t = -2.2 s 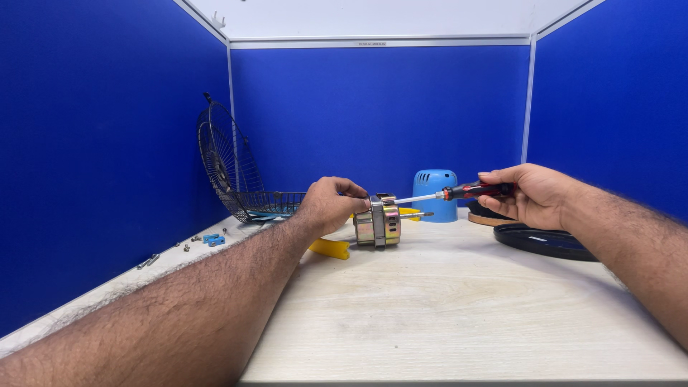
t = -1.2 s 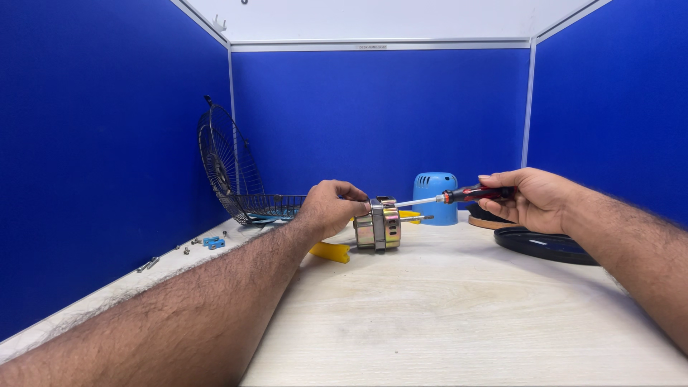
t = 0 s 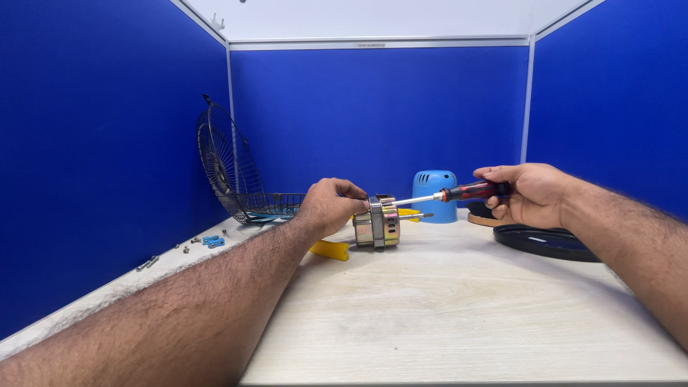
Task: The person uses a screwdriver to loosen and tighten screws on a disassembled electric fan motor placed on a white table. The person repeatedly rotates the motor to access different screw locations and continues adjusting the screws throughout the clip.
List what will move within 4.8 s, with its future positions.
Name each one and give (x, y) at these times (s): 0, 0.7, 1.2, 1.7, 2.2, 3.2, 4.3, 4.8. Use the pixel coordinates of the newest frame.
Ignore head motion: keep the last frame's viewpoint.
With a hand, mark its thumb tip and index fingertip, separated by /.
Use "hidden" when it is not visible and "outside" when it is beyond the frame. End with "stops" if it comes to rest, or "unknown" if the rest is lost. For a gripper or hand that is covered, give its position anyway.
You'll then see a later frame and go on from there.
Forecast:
right hand: (494, 171)/(475, 181) (489, 182)/(474, 184) (490, 180)/(474, 184) (490, 181)/(474, 184) (491, 181)/(475, 184) (486, 191)/(474, 180) (490, 190)/(484, 205) (487, 191)/(472, 187)

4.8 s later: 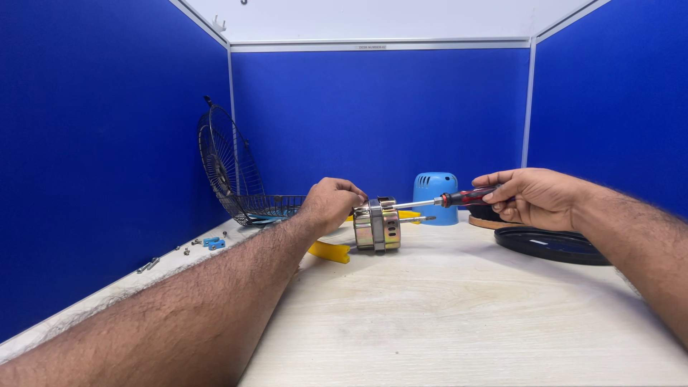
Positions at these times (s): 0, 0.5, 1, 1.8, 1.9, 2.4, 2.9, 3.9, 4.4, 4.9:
right hand: (488, 193)/(474, 189) (486, 191)/(475, 197) (490, 175)/(479, 199) (484, 183)/(478, 193) (483, 191)/(475, 195) (484, 186)/(473, 186) (478, 186)/(480, 201) (480, 182)/(478, 204) (481, 183)/(480, 209) (479, 188)/(480, 219)

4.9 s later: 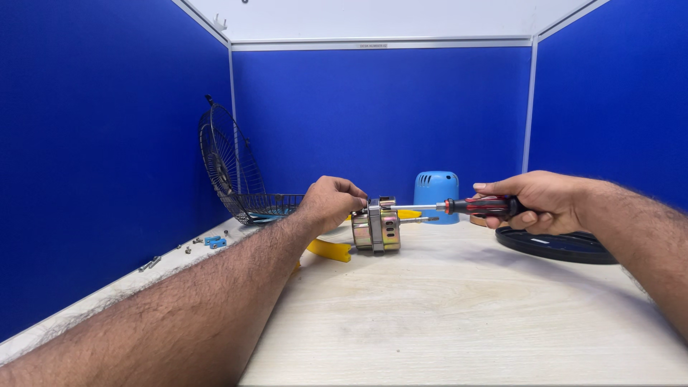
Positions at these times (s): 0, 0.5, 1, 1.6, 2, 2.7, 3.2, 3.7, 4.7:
right hand: (481, 187)/(482, 219) (483, 161)/(466, 196) (481, 171)/(466, 196) (485, 174)/(470, 201) (481, 174)/(470, 198) (477, 194)/(476, 218) (479, 193)/(466, 199) (479, 191)/(481, 219) (479, 184)/(479, 216)

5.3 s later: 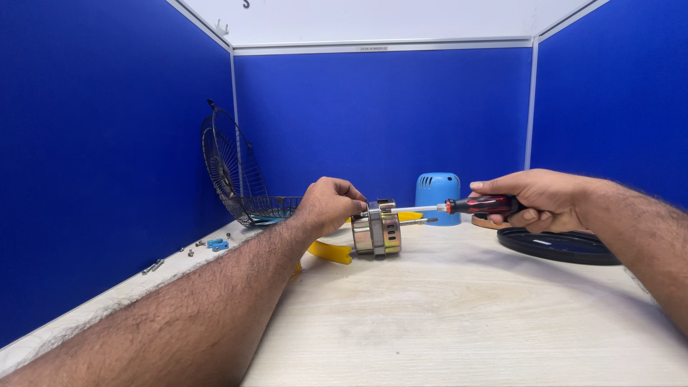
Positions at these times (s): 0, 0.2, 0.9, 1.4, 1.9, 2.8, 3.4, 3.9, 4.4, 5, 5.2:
right hand: (477, 185)/(482, 213) (476, 196)/(469, 197) (480, 174)/(480, 216) (478, 174)/(477, 214) (475, 176)/(477, 208) (468, 194)/(472, 214) (467, 196)/(466, 210) (469, 197)/(470, 211) (473, 193)/(483, 218) (475, 188)/(480, 221) (468, 195)/(469, 216)

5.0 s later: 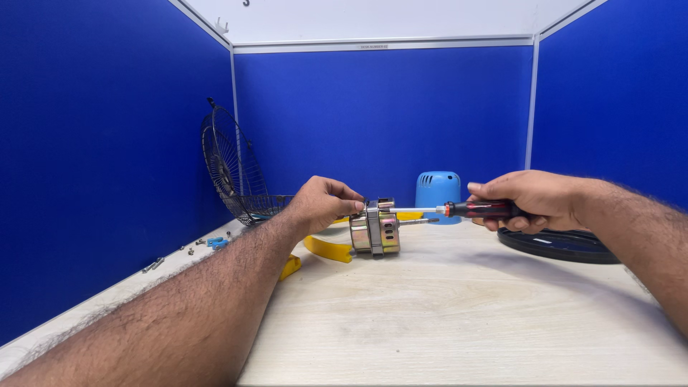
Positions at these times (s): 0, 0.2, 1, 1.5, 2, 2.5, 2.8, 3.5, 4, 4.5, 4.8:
red and black screwdriver: (455, 209) (454, 206) (452, 208) (453, 210) (456, 215) (455, 215) (457, 214) (452, 213) (450, 213) (444, 178) (417, 180)
left hand: (360, 206)/(361, 205) (359, 206)/(361, 205) (360, 210)/(356, 211) (359, 208)/(353, 213) (359, 203)/(354, 210) (325, 232)/(325, 220) (274, 302)/(276, 291) (214, 275)/(207, 272) (226, 210)/(226, 208) (370, 227)/(350, 218) (376, 226)/(362, 218)
right hand: (475, 187)/(480, 220) (469, 193)/(469, 215) (465, 193)/(468, 218) (463, 200)/(466, 215) (463, 223)/(467, 222) (461, 222)/(465, 222) (465, 222)/(467, 222) (459, 220)/(464, 219) (457, 218)/(462, 219) (444, 202)/(438, 207) (410, 214)/(417, 214)

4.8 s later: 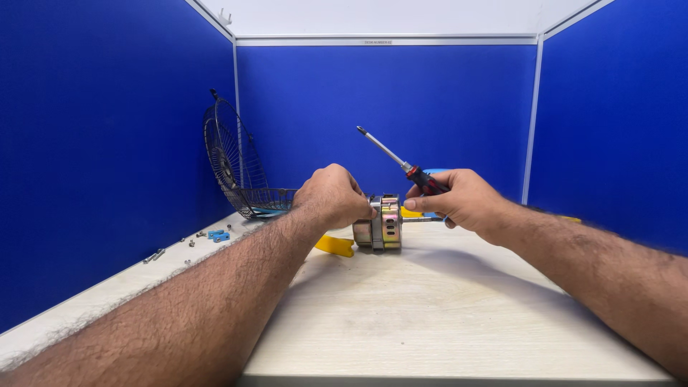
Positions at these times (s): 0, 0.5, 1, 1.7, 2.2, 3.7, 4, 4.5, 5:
red and black screwdriver: (413, 173) (384, 179) (403, 158) (415, 145) (418, 148) (441, 176) (427, 176) (432, 174) (476, 174)
metal fan motor: (378, 223) (379, 223) (369, 225) (370, 227) (370, 227) (402, 225) (394, 226) (393, 222) (397, 228)
long metal screw: hidden hidden (393, 192) hidden hidden (137, 263) stops
left hand: (371, 217)/(359, 210) (374, 219)/(359, 213) (376, 206)/(361, 183) (212, 198)/(189, 203) (179, 223)/(160, 228) (406, 254)/(385, 193) (402, 241)/(382, 209) (405, 230)/(391, 187) (396, 224)/(388, 183)
right hand: (405, 206)/(413, 206) (391, 211)/(397, 210) (405, 192)/(406, 194) (408, 174)/(413, 185) (411, 178)/(417, 188) (430, 194)/(425, 201) (422, 193)/(421, 205) (422, 189)/(420, 209) (478, 161)/(478, 200)

